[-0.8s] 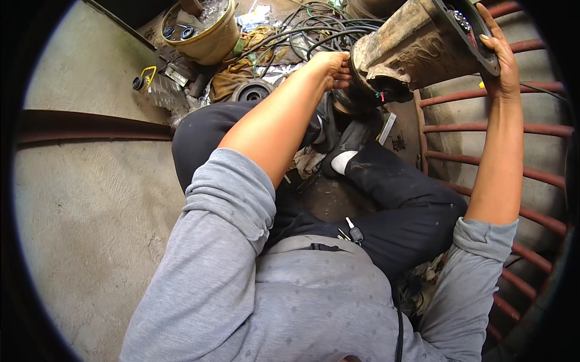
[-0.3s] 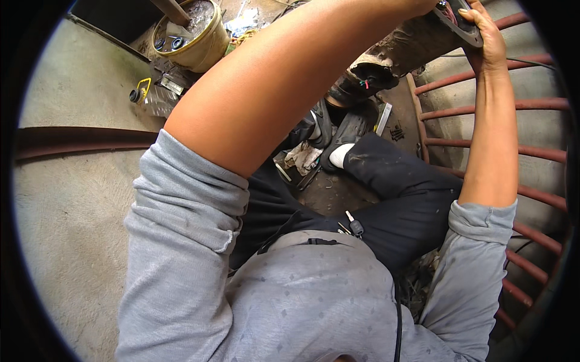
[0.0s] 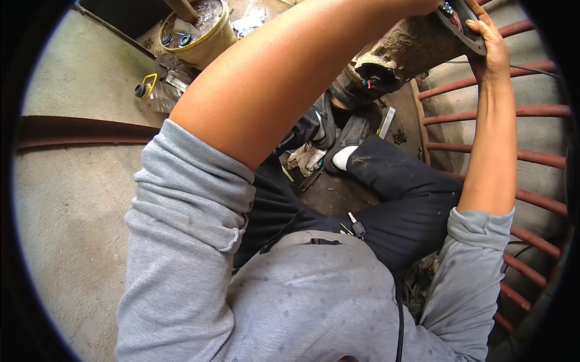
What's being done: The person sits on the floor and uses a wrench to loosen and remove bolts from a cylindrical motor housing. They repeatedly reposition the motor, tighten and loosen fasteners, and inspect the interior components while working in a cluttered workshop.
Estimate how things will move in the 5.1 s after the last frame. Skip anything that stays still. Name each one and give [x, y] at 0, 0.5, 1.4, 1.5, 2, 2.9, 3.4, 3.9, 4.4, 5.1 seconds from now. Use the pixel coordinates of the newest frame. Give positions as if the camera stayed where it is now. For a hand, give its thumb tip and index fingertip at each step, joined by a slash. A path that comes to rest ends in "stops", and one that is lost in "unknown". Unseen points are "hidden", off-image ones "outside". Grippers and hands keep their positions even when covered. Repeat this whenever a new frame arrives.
cylindrical metal motor housing: [413, 45] [406, 38] [409, 40] [407, 41] [401, 49] [403, 45] [407, 39] stops
left hand: outside outside [346, 44]/[348, 59] [346, 44]/[349, 57] [341, 47]/[344, 56] [341, 43]/[337, 57] outside/[311, 5] outside outside outside
right hand: [470, 23]/outside [472, 28]/[465, 5] [476, 32]/[472, 9] [475, 30]/[471, 9] [474, 28]/[472, 11] [470, 30]/[469, 11] [516, 107]/[507, 99] [466, 123]/[457, 109] [472, 145]/[471, 137] [444, 167]/[444, 161]

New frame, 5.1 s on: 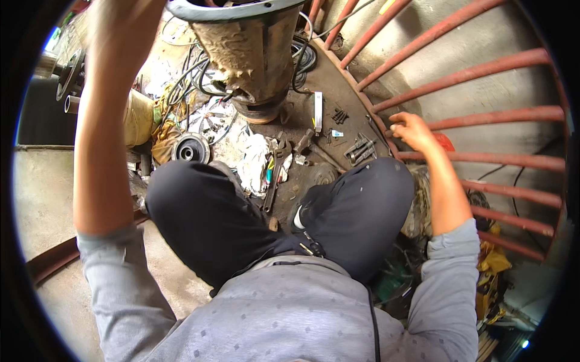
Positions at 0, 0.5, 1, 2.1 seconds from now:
left hand: outside [125, 105]/[110, 95] [130, 105]/[122, 100] outside
right hand: [392, 128]/[391, 120] [341, 122]/[342, 124] [347, 122]/[346, 127] [275, 110]/[275, 106]

